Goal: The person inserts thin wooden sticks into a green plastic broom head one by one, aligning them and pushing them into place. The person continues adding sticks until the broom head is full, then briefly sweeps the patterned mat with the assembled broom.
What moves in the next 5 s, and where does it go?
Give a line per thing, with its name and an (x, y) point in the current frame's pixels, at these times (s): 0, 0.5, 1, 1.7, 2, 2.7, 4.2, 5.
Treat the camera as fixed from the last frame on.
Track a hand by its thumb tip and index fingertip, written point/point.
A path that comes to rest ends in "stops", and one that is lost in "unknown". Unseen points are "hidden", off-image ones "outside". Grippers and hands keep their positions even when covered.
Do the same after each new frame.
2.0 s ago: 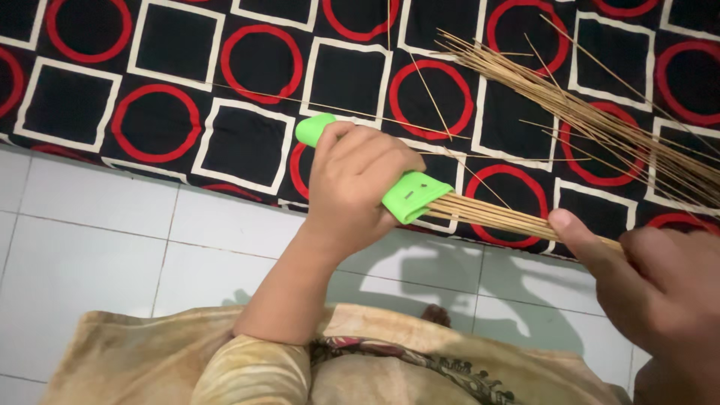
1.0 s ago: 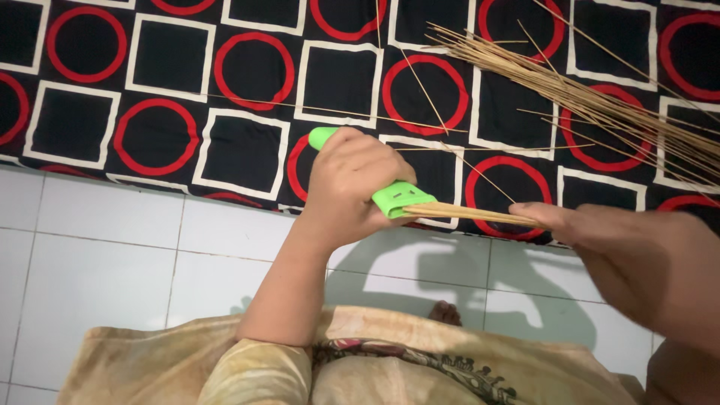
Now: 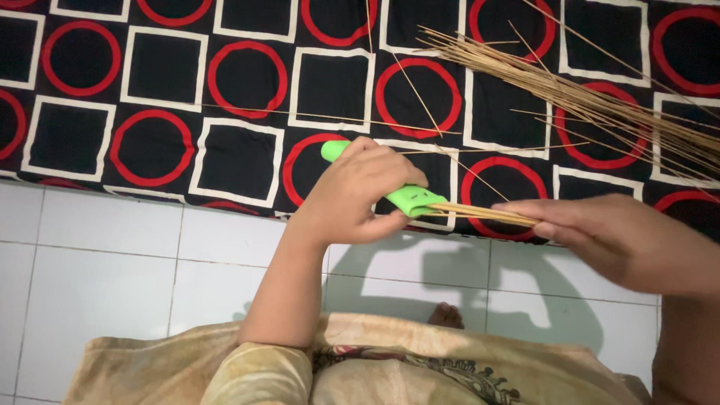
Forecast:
green plastic broom head: (382, 180) (364, 195) (353, 209) (369, 206) (368, 202) (423, 211) (372, 200) (367, 211)
bundle of thin wooden sticks: (506, 217) (478, 231) (462, 249) (481, 211) (487, 205) (566, 172) (348, 91) (350, 99)
bundle of thin wooden sticks: (576, 98) (576, 98) (576, 98) (576, 98) (576, 98) (576, 98) (576, 98) (519, 138)
left hand: (405, 217)/(417, 187) (409, 235)/(389, 202) (405, 241)/(381, 214) (408, 225)/(400, 208) (414, 219)/(404, 202) (432, 223)/(442, 192) (366, 154)/(375, 156) (364, 165)/(369, 168)
right hand: (528, 231)/(495, 207) (513, 257)/(478, 224) (519, 292)/(480, 245) (501, 226)/(495, 212) (492, 211)/(513, 214) (432, 203)/(440, 182) (472, 159)/(469, 156) (511, 148)/(522, 127)

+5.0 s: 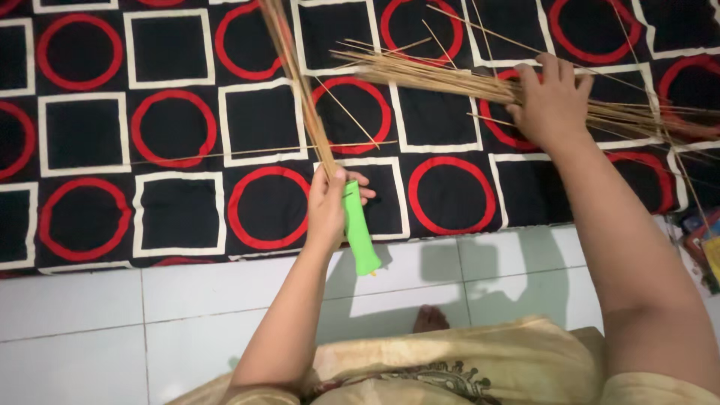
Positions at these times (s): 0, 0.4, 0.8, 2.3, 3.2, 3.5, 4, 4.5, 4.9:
green plastic broom head: (359, 228) (339, 221) (287, 224) (249, 213) (246, 219) (246, 219) (238, 220) (232, 219) (233, 216)
bundle of thin wooden sticks: (300, 84) (205, 104) (83, 99) (147, 120) (126, 121) (131, 120) (152, 132) (168, 147) (132, 146)
bundle of thin wooden sticks: (518, 94) (503, 106) (500, 83) (478, 41) (425, 60) (480, 50) (487, 56) (401, 110) (374, 113)
left hand: (340, 168)/(347, 172) (294, 183)/(303, 177) (233, 190)/(236, 171) (236, 183)/(227, 169) (221, 187)/(225, 175) (222, 187)/(229, 179) (220, 194)/(219, 188) (225, 209)/(224, 207) (227, 211)/(219, 203)
right hand: (517, 106)/(527, 75) (455, 110)/(432, 119) (427, 56)/(434, 50) (424, 57)/(429, 72) (392, 57)/(399, 66) (449, 47)/(439, 75) (415, 99)/(419, 103) (373, 111)/(383, 119) (334, 131)/(342, 132)

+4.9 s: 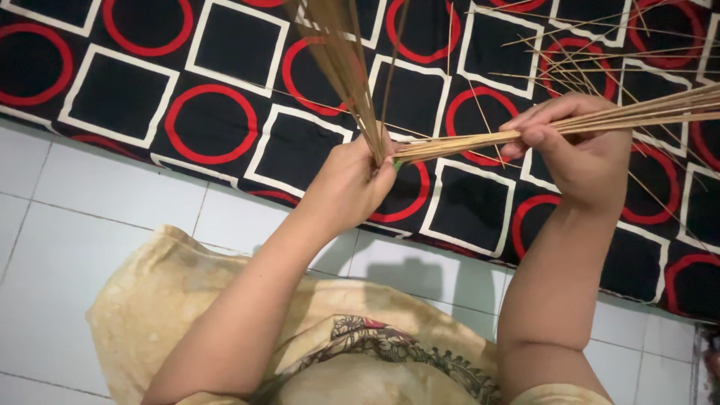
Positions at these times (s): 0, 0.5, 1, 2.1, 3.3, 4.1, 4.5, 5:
green plastic broom head: (397, 165) (417, 160) hidden hidden (448, 143) (448, 132) (450, 142) (442, 153)
bundle of thin wooden sticks: (349, 73) (404, 69) (457, 58) (439, 26) (424, 6) outside outside (421, 14)
bundle of thin wooden sticks: (574, 125) (611, 109) (640, 62) (685, 50) outside outside outside outside
left hand: (394, 159)/(391, 151) (410, 159)/(410, 138) (446, 148)/(454, 131) (464, 129)/(478, 102) (471, 109)/(479, 113) (470, 97)/(478, 94) (472, 104)/(477, 106) (467, 119)/(469, 115)
right hand: (533, 127)/(530, 130) (569, 109)/(561, 121) (554, 75)/(554, 80) (526, 106)/(526, 101) (496, 69)/(501, 68) (504, 65)/(506, 67) (502, 77)/(501, 77) (498, 69)/(495, 74)

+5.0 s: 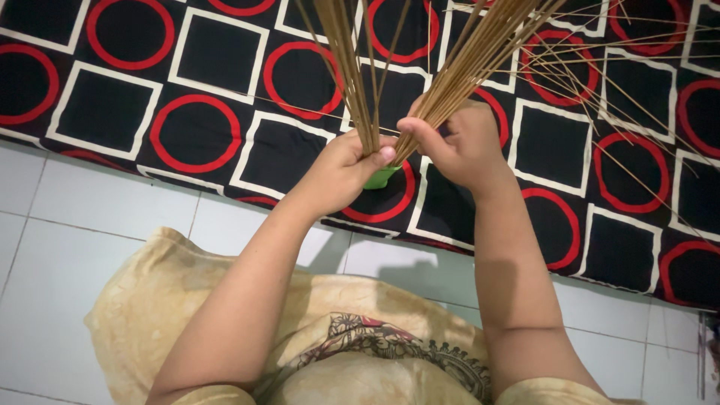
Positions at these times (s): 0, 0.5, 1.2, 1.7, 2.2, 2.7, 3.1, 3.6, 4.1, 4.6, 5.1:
green plastic broom head: (380, 177) (378, 175) (384, 151) (391, 148) (393, 143) (393, 144) (393, 144) (394, 145) (403, 140) (397, 150) (410, 145)
bundle of thin wooden sticks: (354, 79) (362, 73) (360, 34) (406, 30) (391, 8) outside outside (410, 7) (443, 3) (435, 7) (464, 5)
bundle of thin wooden sticks: (464, 73) (466, 73) (513, 43) (480, 29) (461, 11) hidden hidden hidden hidden hidden hidden
left hand: (394, 152)/(400, 146) (389, 152)/(397, 142) (397, 118)/(406, 103) (396, 125)/(409, 118) (401, 120)/(410, 98) (412, 129)/(429, 120) (402, 125)/(406, 125) (399, 120)/(408, 113) (410, 109)/(415, 82) (413, 120)/(411, 102) (420, 124)/(424, 119)
right hand: (404, 121)/(407, 122) (407, 119)/(409, 119) (410, 106)/(413, 109) (401, 118)/(402, 107) (399, 109)/(396, 92) (507, 11)/(459, 59) (455, 34)/(426, 75) (409, 81)/(410, 65) (417, 104)/(422, 80) (426, 76)/(405, 80) (462, 58)/(407, 45)

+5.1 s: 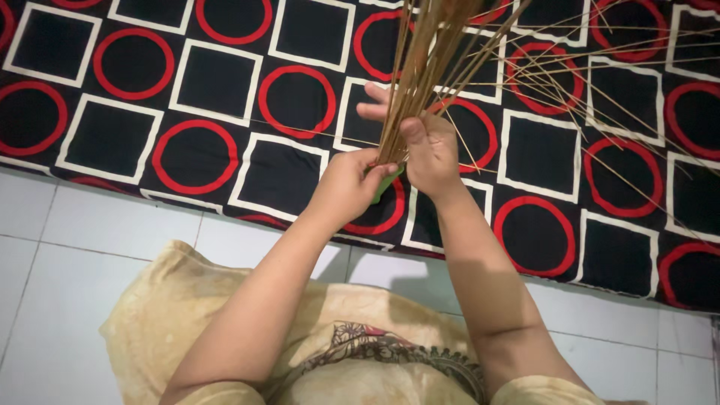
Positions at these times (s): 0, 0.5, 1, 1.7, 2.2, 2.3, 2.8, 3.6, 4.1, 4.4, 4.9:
green plastic broom head: (386, 183) (384, 190) (374, 195) (343, 188) (352, 207) (354, 216) (362, 224) (366, 204) (370, 212) stops
bundle of thin wooden sticks: (419, 73) (401, 62) (278, 49) (218, 87) (256, 87) (264, 86) (298, 85) (343, 100) (351, 98) (350, 99) (344, 104)
thin wooden stick: (464, 141) (464, 141) (464, 141) (464, 141) (403, 155) (396, 157) (397, 63) (434, 124) (401, 160) (386, 154) hidden
long thin wooden stick: (313, 133) (313, 133) (313, 133) (313, 133) (313, 133) (356, 153) (366, 33) (429, 97) (377, 152) (377, 161) (427, 171)
left hand: (393, 166)/(397, 161) (386, 168)/(390, 151) (373, 163)/(375, 170) (317, 157)/(314, 142) (316, 150)/(322, 145) (323, 154)/(330, 150) (340, 155)/(348, 154) (376, 150)/(388, 160) (374, 152)/(388, 157) (375, 152)/(389, 147) (374, 157)/(383, 147)
right hand: (413, 125)/(372, 109) (397, 141)/(370, 102) (557, 144)/(532, 141) (510, 93)/(499, 97) (428, 169)/(436, 160) (421, 171)/(428, 166) (403, 98)/(410, 103) (399, 160)/(399, 158) (383, 176)/(381, 156) (387, 176)/(384, 168) (394, 173)/(395, 181)

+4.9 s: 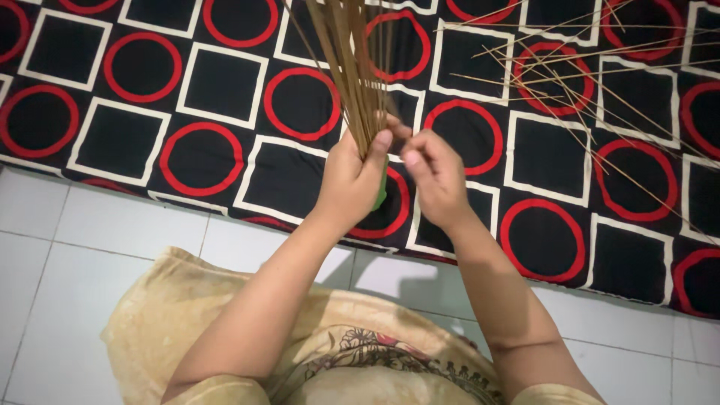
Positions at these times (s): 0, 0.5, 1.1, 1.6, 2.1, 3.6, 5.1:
bundle of thin wooden sticks: (354, 73) (447, 84) (495, 94) (468, 87) (439, 90) (358, 79) (368, 80)
long thin wooden stick: (451, 139) (549, 144) (514, 142) (493, 140) hidden (644, 108) (548, 178)
left hand: (386, 131)/(395, 122) (417, 170)/(420, 157) (427, 174)/(441, 163) (421, 171)/(439, 153) (419, 164)/(433, 152) (389, 158)/(401, 159) (394, 138)/(408, 139)
right hand: (407, 152)/(408, 162) (507, 158)/(480, 161) (412, 179)/(413, 175) (416, 186)/(413, 181) (404, 179)/(407, 166) (574, 88)/(557, 74) (441, 165)/(433, 167)

